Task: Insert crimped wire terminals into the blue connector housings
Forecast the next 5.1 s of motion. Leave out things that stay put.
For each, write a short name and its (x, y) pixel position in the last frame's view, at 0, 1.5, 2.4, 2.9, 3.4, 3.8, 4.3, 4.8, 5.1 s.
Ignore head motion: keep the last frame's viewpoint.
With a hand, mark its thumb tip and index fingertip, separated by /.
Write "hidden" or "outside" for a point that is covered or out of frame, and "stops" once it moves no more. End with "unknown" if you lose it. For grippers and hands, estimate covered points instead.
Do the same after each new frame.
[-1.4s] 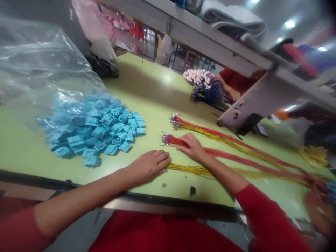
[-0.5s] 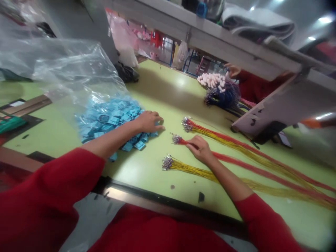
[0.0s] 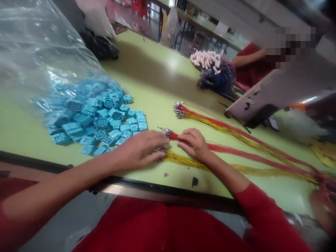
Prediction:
blue connector housing: hidden (142, 139) (149, 143) (157, 152) (159, 146) (161, 146) (166, 150) stops
red and yellow crimped wire pair: hidden hidden hidden (208, 161) (211, 162) (211, 164) (211, 166) stops
left hand: (163, 151)/(168, 141) (142, 138)/(144, 139) (147, 144)/(151, 140) (157, 154)/(159, 148) (160, 148)/(163, 141) (162, 150)/(163, 142) (167, 155)/(168, 147) (169, 152)/(167, 147) (168, 151)/(166, 145)
right hand: (178, 144)/(177, 139) (169, 141)/(173, 143) (169, 163)/(171, 164) (172, 150)/(173, 149) (174, 150)/(175, 152) (175, 152)/(175, 154) (174, 155)/(174, 157) (179, 156)/(174, 156) (181, 155)/(178, 156)

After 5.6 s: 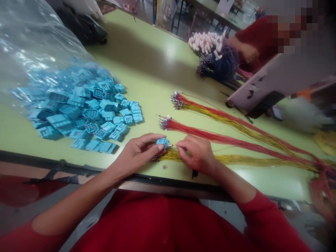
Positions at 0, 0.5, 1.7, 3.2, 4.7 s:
blue connector housing: (163, 143) (165, 146) (161, 169) (160, 176) (160, 176)
blue connector housing: hidden hidden hidden (147, 126) (161, 140)
red and yellow crimped wire pair: (212, 161) (211, 162) (202, 156) (202, 160) hidden
left hand: (166, 146)/(165, 139) (168, 149)/(167, 142) (167, 173)/(171, 166) (147, 130)/(147, 125) (164, 145)/(163, 136)
right hand: (180, 146)/(177, 150) (178, 148)/(175, 151) (176, 136)/(174, 136) (172, 143)/(176, 144) (173, 142)/(172, 146)

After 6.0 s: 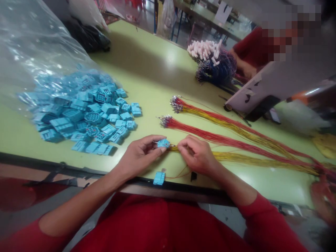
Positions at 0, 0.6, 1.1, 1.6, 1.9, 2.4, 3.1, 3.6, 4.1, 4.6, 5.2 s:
blue connector housing: (163, 143) (167, 148) (161, 181) stops
blue connector housing: hidden hidden hidden hidden (132, 126) (142, 132) (160, 145) (164, 147) (163, 145) (164, 146) (167, 151)
red and yellow crimped wire pair: (212, 160) (212, 163) (205, 161) (198, 161) (198, 161) hidden hidden hidden hidden hidden hidden
left hand: (166, 150)/(165, 139) (169, 152)/(170, 143) (168, 186)/(173, 183) (139, 135)/(144, 129) (133, 127)/(134, 125) (146, 131)/(147, 129) (163, 150)/(161, 140) (167, 152)/(168, 144) (167, 151)/(164, 142) (168, 153)/(165, 144) (170, 156)/(170, 148)
right hand: (181, 146)/(180, 151) (177, 151)/(176, 153) (180, 137)/(180, 139) (173, 128)/(174, 132) (172, 135)/(172, 135) (169, 145)/(173, 145) (174, 146)/(173, 149) (172, 148)/(172, 150) (178, 151)/(176, 154) (183, 150)/(181, 155) (178, 156)/(177, 160)

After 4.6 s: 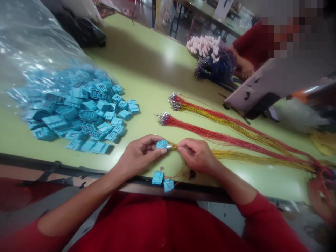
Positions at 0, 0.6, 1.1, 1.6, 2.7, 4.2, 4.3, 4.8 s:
blue connector housing: (162, 144) (166, 150) (160, 182) (158, 180) stops
blue connector housing: hidden hidden hidden (135, 108) (142, 127) (158, 146) stops
red and yellow crimped wire pair: (211, 160) (210, 162) (203, 163) (200, 163) (200, 163) hidden hidden hidden
left hand: (167, 151)/(163, 142) (168, 154)/(169, 146) (172, 185)/(175, 184) (134, 113)/(138, 111) (145, 134)/(142, 124) (164, 152)/(160, 137) (163, 152)/(157, 140) (161, 151)/(162, 140)
right hand: (181, 149)/(179, 153) (176, 154)/(176, 158) (177, 121)/(178, 124) (176, 121)/(179, 124) (168, 143)/(171, 144) (172, 145)/(172, 148) (173, 145)/(173, 148) (174, 146)/(174, 151)

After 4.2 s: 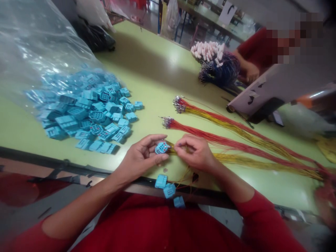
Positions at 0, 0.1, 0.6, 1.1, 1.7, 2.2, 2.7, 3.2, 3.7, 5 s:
blue connector housing: (162, 148) (161, 146) (162, 148) (166, 152) (166, 148) (169, 151) (169, 154) (161, 181) (160, 178) (160, 178)
blue connector housing: hidden hidden hidden hidden hidden hidden hidden hidden (134, 120) (164, 143)
red and yellow crimped wire pair: (212, 160) (212, 160) (213, 161) (213, 163) (215, 164) (215, 167) (214, 168) (206, 167) (204, 166) hidden
left hand: (168, 154)/(165, 139) (168, 154)/(162, 142) (165, 153)/(166, 142) (168, 155)/(173, 146) (171, 153)/(167, 146) (174, 157)/(169, 150) (172, 160)/(171, 154) (172, 183)/(173, 180) (135, 121)/(135, 118) (165, 142)/(166, 137)
right hand: (176, 147)/(177, 151) (177, 147)/(177, 150) (178, 148)/(178, 153) (176, 153)/(176, 156) (183, 150)/(180, 154) (181, 154)/(180, 158) (178, 159)/(179, 162) (178, 124)/(178, 126) (171, 140)/(173, 137) (175, 148)/(179, 152)

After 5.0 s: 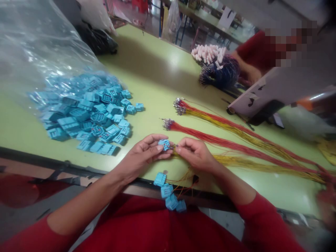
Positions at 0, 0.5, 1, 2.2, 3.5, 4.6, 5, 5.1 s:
blue connector housing: (164, 145) (164, 145) (167, 148) (169, 149) (160, 181) stops
blue connector housing: hidden hidden hidden hidden (120, 134) (148, 141) (161, 147) (162, 147)
red and yellow crimped wire pair: (213, 161) (213, 162) (213, 163) (215, 168) (203, 170) (203, 170) hidden hidden
left hand: (165, 144)/(167, 139) (168, 148)/(166, 140) (171, 155)/(169, 144) (173, 155)/(168, 147) (130, 135)/(126, 132) (152, 146)/(146, 139) (166, 153)/(161, 144) (167, 154)/(162, 145)
right hand: (175, 150)/(179, 154) (177, 151)/(179, 155) (175, 153)/(177, 155) (186, 155)/(184, 161) (182, 127)/(184, 130) (172, 143)/(175, 145) (174, 147)/(175, 149) (176, 148)/(177, 150)

